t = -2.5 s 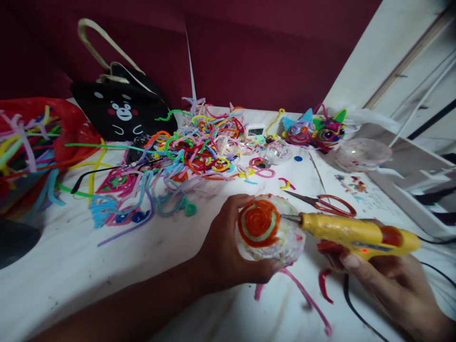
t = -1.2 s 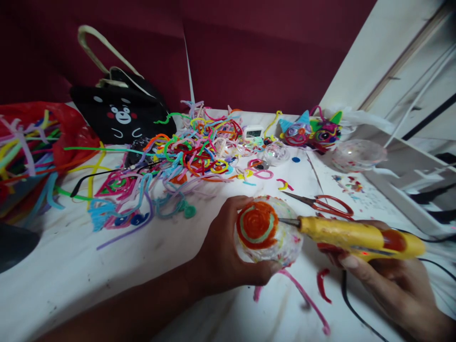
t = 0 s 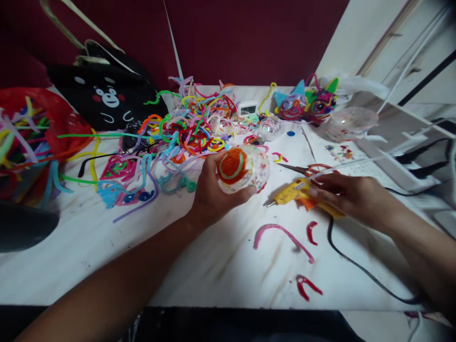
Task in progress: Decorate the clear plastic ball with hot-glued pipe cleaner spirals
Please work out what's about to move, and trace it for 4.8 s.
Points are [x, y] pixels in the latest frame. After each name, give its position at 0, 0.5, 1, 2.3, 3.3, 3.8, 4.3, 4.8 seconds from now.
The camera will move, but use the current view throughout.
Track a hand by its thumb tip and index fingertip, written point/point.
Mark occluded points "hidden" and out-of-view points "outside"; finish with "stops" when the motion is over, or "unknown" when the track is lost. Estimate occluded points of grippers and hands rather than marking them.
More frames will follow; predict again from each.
clear plastic ball with orange spiral: [242, 170] [251, 181] [255, 197] [254, 208] [257, 209] [256, 209] [257, 214] [254, 216]
long pink pipe cleaner: [282, 229] [264, 237] [298, 189] [271, 212] [270, 209] [273, 200] [273, 207] [272, 209]
left hand: [255, 189]/[230, 158] [260, 203]/[243, 165] [261, 224]/[255, 175] [248, 232]/[260, 188] [257, 219]/[263, 197] [256, 219]/[261, 195] [257, 227]/[260, 201] [252, 225]/[257, 206]
right hand: [312, 194]/[310, 186] [265, 234]/[266, 241] [310, 198]/[302, 196] [285, 216]/[275, 217] [283, 210]/[272, 211] [272, 206]/[270, 201] [269, 217]/[271, 212] [270, 211]/[271, 214]

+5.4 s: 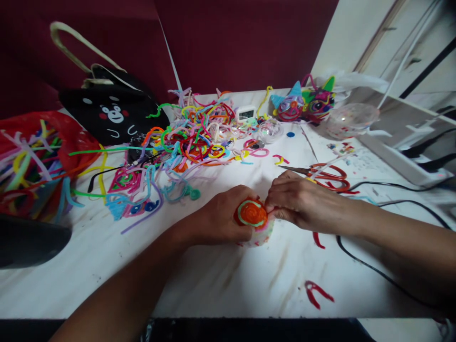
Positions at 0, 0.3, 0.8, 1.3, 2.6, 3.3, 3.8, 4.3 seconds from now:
clear plastic ball with orange spiral: [254, 221] [256, 219] [253, 216] [255, 210] [252, 203] [242, 186] [244, 189] [252, 197]
yellow hot glue gun: [287, 192] [287, 192] [287, 192] [287, 192] [287, 192] [303, 195] [311, 190] [329, 176]
long pink pipe cleaner: [271, 215] [271, 214] [270, 213] [273, 210] [274, 203] [261, 179] [264, 183] [271, 184]
left hand: [254, 231]/[259, 209] [264, 233]/[260, 208] [261, 226]/[252, 199] [259, 226]/[260, 191] [250, 219]/[255, 183] [243, 199]/[242, 167] [247, 204]/[243, 169] [259, 214]/[248, 177]
right hand: [269, 216]/[269, 218] [268, 216]/[269, 218] [268, 217]/[268, 218] [275, 215]/[273, 213] [285, 201]/[278, 195] [320, 202]/[309, 194] [334, 203]/[319, 181] [336, 196]/[328, 192]

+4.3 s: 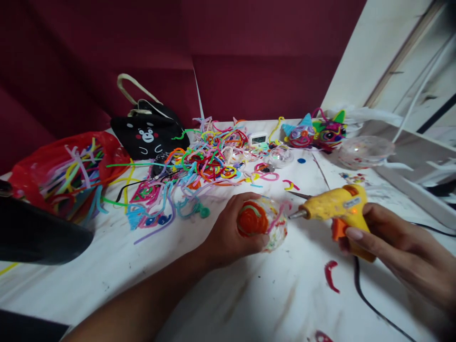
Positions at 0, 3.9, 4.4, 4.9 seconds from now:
clear plastic ball with orange spiral: [261, 222] [267, 232] stops
yellow hot glue gun: [341, 209] hidden hidden [349, 236]
long pink pipe cleaner: [280, 211] [284, 238] [279, 238] hidden
left hand: [267, 241]/[258, 201] [267, 252]/[267, 210] [269, 249]/[265, 210] [269, 249]/[265, 209]

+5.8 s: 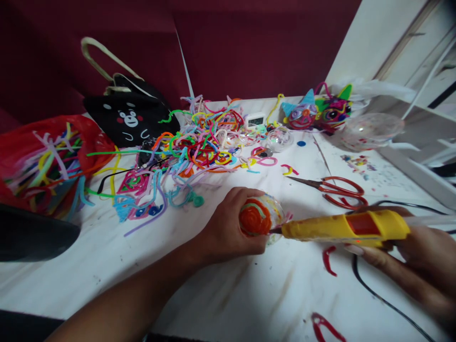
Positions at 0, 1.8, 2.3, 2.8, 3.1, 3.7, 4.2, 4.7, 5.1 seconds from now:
clear plastic ball with orange spiral: [261, 219] [262, 222] [264, 223] [247, 203] [254, 210] [258, 219] [261, 225] [250, 227] [245, 227]
yellow hot glue gun: [343, 229] [350, 220] [337, 231] [319, 245] [305, 256] stops
long pink pipe cleaner: hidden [280, 229] [281, 230] [271, 194] [279, 207] [286, 216] [291, 213] [271, 218] [265, 216]
left hand: [262, 239]/[264, 198] [264, 242]/[264, 200] [264, 244]/[265, 201] [251, 219]/[245, 180] [255, 230]/[253, 189] [261, 242]/[256, 196] [258, 251]/[262, 201] [245, 248]/[253, 209] [240, 244]/[253, 216]
right hand: [355, 250]/[355, 238] [358, 241]/[357, 223] unknown

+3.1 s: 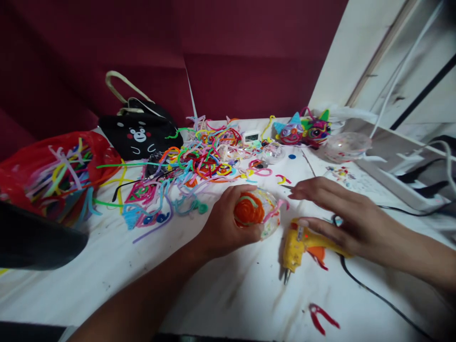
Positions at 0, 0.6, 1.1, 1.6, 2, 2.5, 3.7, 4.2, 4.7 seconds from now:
clear plastic ball with orange spiral: [256, 211] [260, 219] [263, 224] [253, 228] [249, 228] [247, 228] [244, 225] [243, 216] [246, 203]
long pink pipe cleaner: [277, 207] [283, 213] [287, 212] [271, 218] [266, 217] [260, 224] [254, 226] [258, 218] [270, 196]
left hand: [258, 228]/[254, 193] [264, 238]/[257, 199] [261, 247]/[262, 204] [249, 246]/[254, 213] [245, 243]/[254, 219] [252, 242]/[253, 218] [248, 234]/[249, 216] [248, 226]/[243, 209] [256, 212]/[242, 186]
right hand: [305, 223]/[293, 202] [282, 218]/[286, 220] [278, 223]/[286, 221] [268, 226]/[269, 226] [262, 227]/[266, 225] [262, 228]/[267, 228] [258, 227]/[263, 229] [258, 220]/[263, 223] [320, 243]/[315, 231]

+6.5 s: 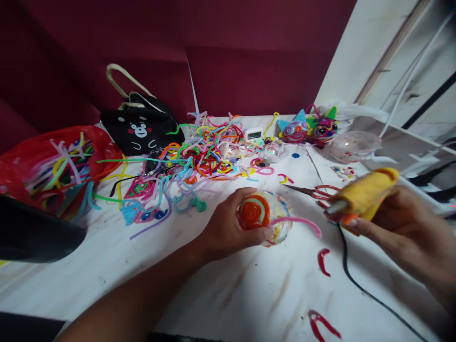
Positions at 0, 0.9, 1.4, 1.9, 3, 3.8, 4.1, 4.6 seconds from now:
yellow hot glue gun: [366, 197] [384, 195] [413, 189] [363, 202] [357, 226] stops
long pink pipe cleaner: [296, 219] [298, 222] [299, 223] [302, 224] [301, 236] [305, 239] stops
left hand: [271, 235]/[258, 196] [273, 237]/[261, 197] [273, 237]/[260, 197] [275, 239]/[262, 197] [274, 238]/[261, 196] [277, 245]/[264, 201] stops
right hand: [348, 222]/[352, 200] [354, 221]/[364, 209] [400, 208]/[377, 187] [359, 229]/[356, 202] [360, 247]/[360, 231] [359, 242]/[354, 228] [363, 248]/[354, 237] [361, 243]/[354, 235]

